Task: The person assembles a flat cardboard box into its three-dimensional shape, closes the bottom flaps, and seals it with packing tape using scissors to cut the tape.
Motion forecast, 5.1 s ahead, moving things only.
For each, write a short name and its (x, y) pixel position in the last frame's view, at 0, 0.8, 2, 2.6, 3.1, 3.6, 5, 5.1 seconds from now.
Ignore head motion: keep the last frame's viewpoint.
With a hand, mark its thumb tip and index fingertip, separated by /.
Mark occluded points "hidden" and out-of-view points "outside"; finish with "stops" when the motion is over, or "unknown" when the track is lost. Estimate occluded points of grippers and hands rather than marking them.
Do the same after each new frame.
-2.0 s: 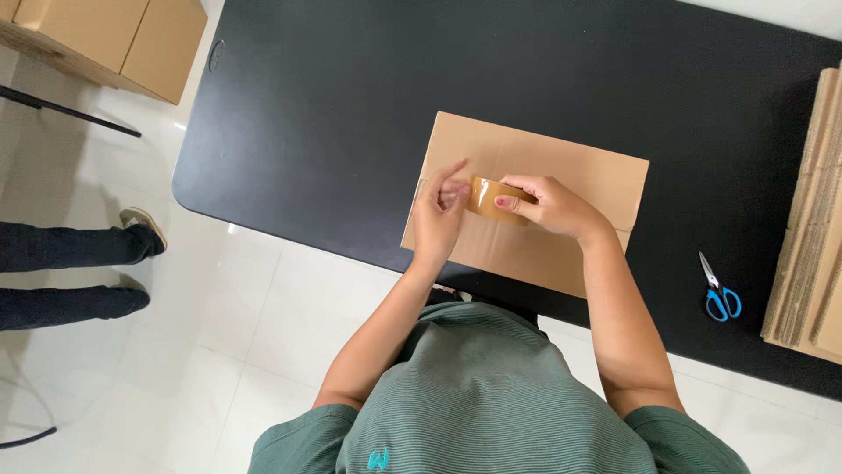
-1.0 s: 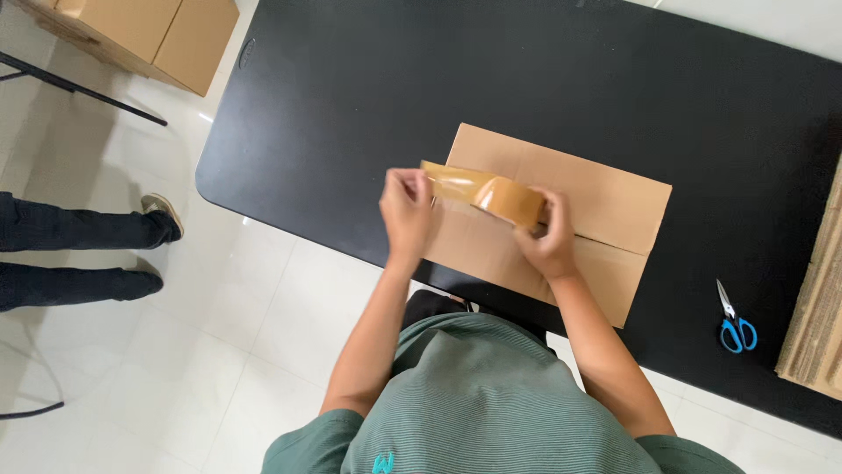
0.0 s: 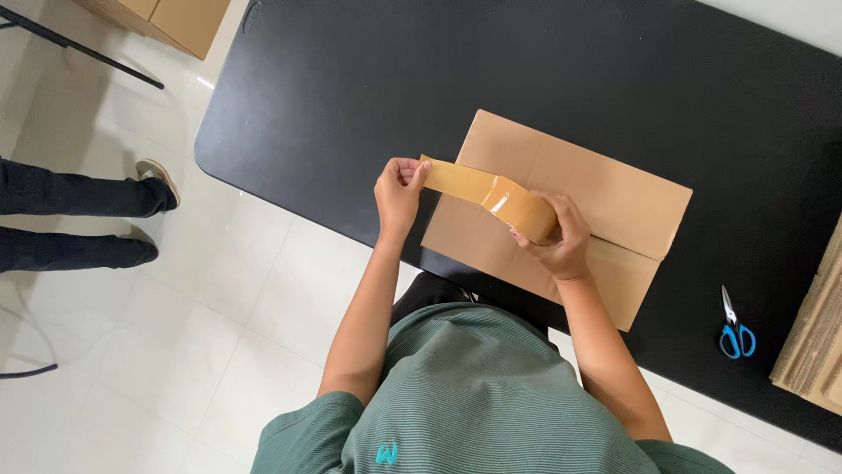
brown packing tape roll: (524, 212) (532, 218) (529, 221) (531, 221) (533, 219) (541, 221) (655, 283) (649, 283)
left hand: (425, 163)/(420, 169) (423, 162)/(417, 167) (444, 177)/(440, 184) (434, 179)/(456, 164) (471, 205)/(453, 137) (464, 234)/(483, 145) (440, 232)/(462, 156) (439, 234)/(462, 157)
right hand: (513, 230)/(536, 193) (522, 231)/(553, 185) (522, 232)/(543, 194) (524, 232)/(544, 199) (527, 231)/(548, 197) (538, 242)/(561, 212) (658, 298)/(678, 279) (652, 296)/(671, 278)

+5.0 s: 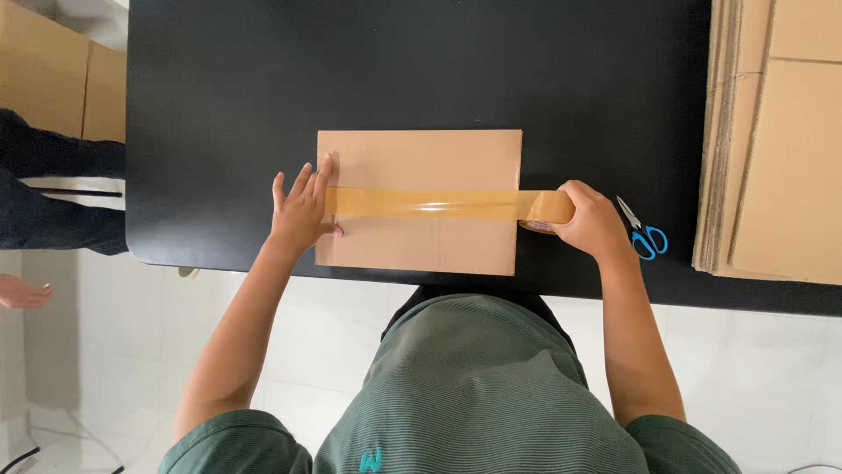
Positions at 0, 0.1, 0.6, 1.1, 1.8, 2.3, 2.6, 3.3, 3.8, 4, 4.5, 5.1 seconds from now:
brown packing tape roll: (547, 211) (545, 213) (538, 212) (563, 213) (564, 220) (566, 221) (560, 220) (560, 220) (565, 219) (561, 217) (608, 226) (644, 216)
blue-handled scissors: (641, 232) (641, 232) (641, 232) (641, 232) (641, 232) (641, 232) (641, 232) (622, 236) (605, 243) (596, 234) (622, 234) (662, 227)
left hand: (341, 235)/(329, 160) (341, 238)/(330, 162) (421, 232)/(376, 187) (573, 266)/(561, 193) (353, 164)/(315, 145) (314, 168)/(322, 164) (448, 166)/(442, 148) (548, 202)/(549, 172) (545, 208)/(543, 175) (546, 215)/(542, 177) (549, 215)/(537, 172) (649, 207)/(643, 176)
right hand: (549, 223)/(557, 200) (546, 224)/(554, 202) (547, 216)/(547, 198) (565, 216)/(564, 199) (576, 223)/(577, 205) (561, 231)/(582, 217) (638, 252)/(640, 245) (608, 242)/(617, 233) (570, 235)/(612, 230) (572, 225)/(597, 226) (631, 236)/(643, 233) (671, 219)/(685, 220)

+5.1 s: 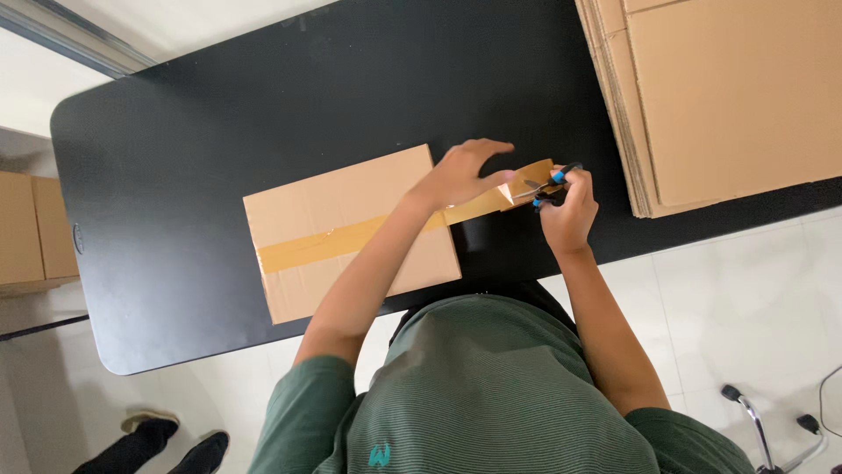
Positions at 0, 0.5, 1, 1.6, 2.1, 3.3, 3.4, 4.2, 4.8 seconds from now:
blue-handled scissors: (547, 187) (568, 246) (487, 247) (484, 240) (490, 239) (579, 207) (578, 205) (572, 203) (572, 203)
left hand: (516, 175)/(512, 146) (527, 174)/(528, 174) (528, 186)/(529, 182) (535, 180)/(535, 175) (538, 178)/(538, 173) (546, 212)/(550, 196) (543, 215)/(547, 204) (459, 225)/(411, 194) (455, 228)/(405, 197)
right hand: (552, 178)/(558, 175) (534, 255)/(564, 229) (479, 245)/(484, 263) (479, 241)/(483, 256) (484, 244)/(485, 255) (580, 230)/(595, 211) (581, 229)/(595, 210) (460, 199)/(462, 203) (456, 220)/(467, 213)

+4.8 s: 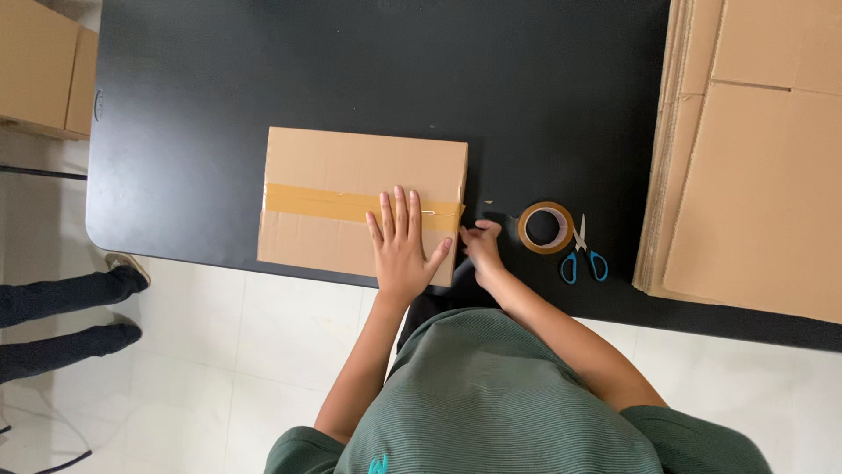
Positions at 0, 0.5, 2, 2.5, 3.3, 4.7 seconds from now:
taped cardboard box: (363, 205) (363, 205) (359, 206) (323, 215) (100, 18) outside
left hand: (453, 240)/(414, 192) (450, 242)/(414, 192) (266, 177)/(285, 181) (223, 210)/(244, 208) (34, 21)/(30, 7) (223, 148)/(226, 133)
right hand: (462, 228)/(476, 224) (443, 210)/(465, 192) (431, 207)/(470, 192) (385, 244)/(419, 220) (136, 22)/outside (239, 110)/(246, 98)

